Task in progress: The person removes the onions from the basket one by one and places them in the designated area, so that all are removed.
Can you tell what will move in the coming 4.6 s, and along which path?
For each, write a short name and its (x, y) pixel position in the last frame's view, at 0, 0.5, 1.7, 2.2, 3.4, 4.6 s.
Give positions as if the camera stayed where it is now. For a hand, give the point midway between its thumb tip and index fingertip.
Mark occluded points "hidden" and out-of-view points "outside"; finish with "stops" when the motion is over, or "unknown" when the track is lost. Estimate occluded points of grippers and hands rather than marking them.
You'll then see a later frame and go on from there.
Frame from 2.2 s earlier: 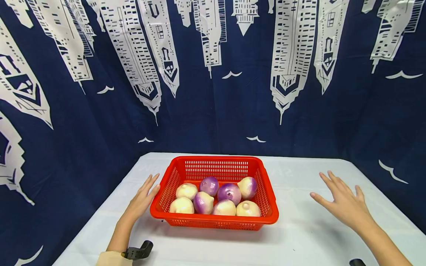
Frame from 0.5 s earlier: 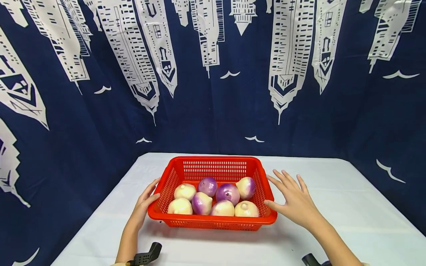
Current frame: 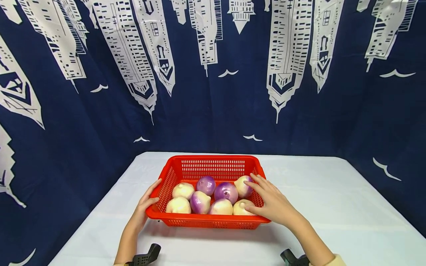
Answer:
pale round peeled onion: (243, 208) (243, 208) (242, 209) (241, 209) (237, 196) (242, 181)
right hand: (250, 195) (243, 200) (244, 209) (246, 208) (235, 195) (244, 179)

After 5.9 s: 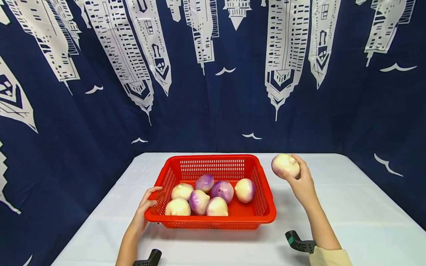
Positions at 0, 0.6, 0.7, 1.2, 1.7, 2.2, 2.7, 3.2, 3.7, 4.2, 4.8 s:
pale round peeled onion: (285, 166) (288, 175) (287, 176) (287, 181) (287, 185) (285, 187) stops
right hand: (291, 161) (295, 170) (294, 172) (292, 178) (292, 181) (290, 183) (296, 182) (301, 173) (304, 166) (290, 160) (264, 173)

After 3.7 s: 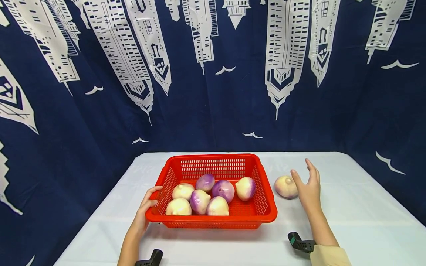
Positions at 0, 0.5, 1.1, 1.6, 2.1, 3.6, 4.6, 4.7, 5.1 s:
right hand: (304, 165) (291, 160) (265, 173) (256, 180) (252, 185) (245, 192) stops

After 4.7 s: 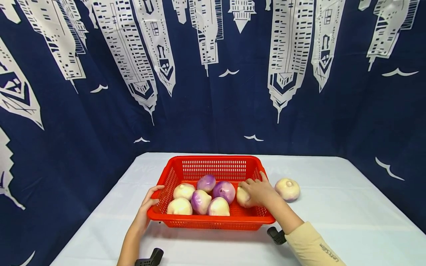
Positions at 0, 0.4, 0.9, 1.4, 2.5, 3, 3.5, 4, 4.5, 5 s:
cream onion with purple base: (246, 195) (244, 193) (241, 187) (242, 181) (281, 169) (313, 174) (322, 181) (322, 189) (318, 195) (319, 195)
right hand: (247, 194) (245, 192) (244, 186) (245, 180) (286, 168) (319, 172) (328, 179) (329, 188) (326, 192) (327, 193)

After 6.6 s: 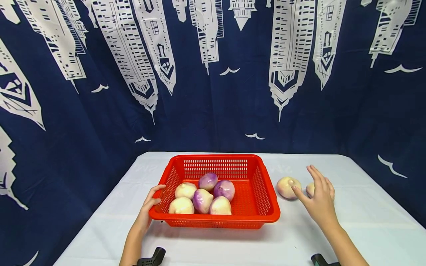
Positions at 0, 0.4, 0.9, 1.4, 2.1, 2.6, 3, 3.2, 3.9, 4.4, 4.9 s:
white and purple peeled onion: (220, 207) (220, 207) (220, 207) (220, 207) (219, 206) (218, 205) (219, 205) (218, 205) (219, 203) (220, 198) (226, 189)
right hand: (304, 177) (278, 188) (247, 197) (224, 199) (220, 204) (218, 206) (219, 206) (217, 207) (217, 205) (216, 197) (224, 188)

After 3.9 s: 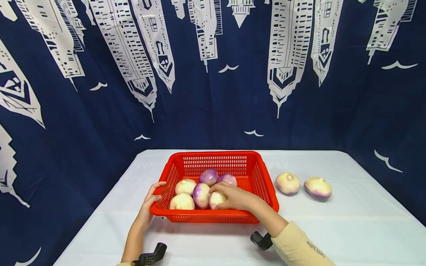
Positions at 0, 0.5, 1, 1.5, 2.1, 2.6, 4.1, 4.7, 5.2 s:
white and purple peeled onion: (219, 199) (220, 194) (226, 185) (241, 179) (284, 179) (303, 184) (305, 199) (305, 202) (300, 196)
right hand: (217, 201) (216, 193) (223, 184) (241, 179) (287, 176) (306, 179) (309, 196) (312, 189) (293, 185)

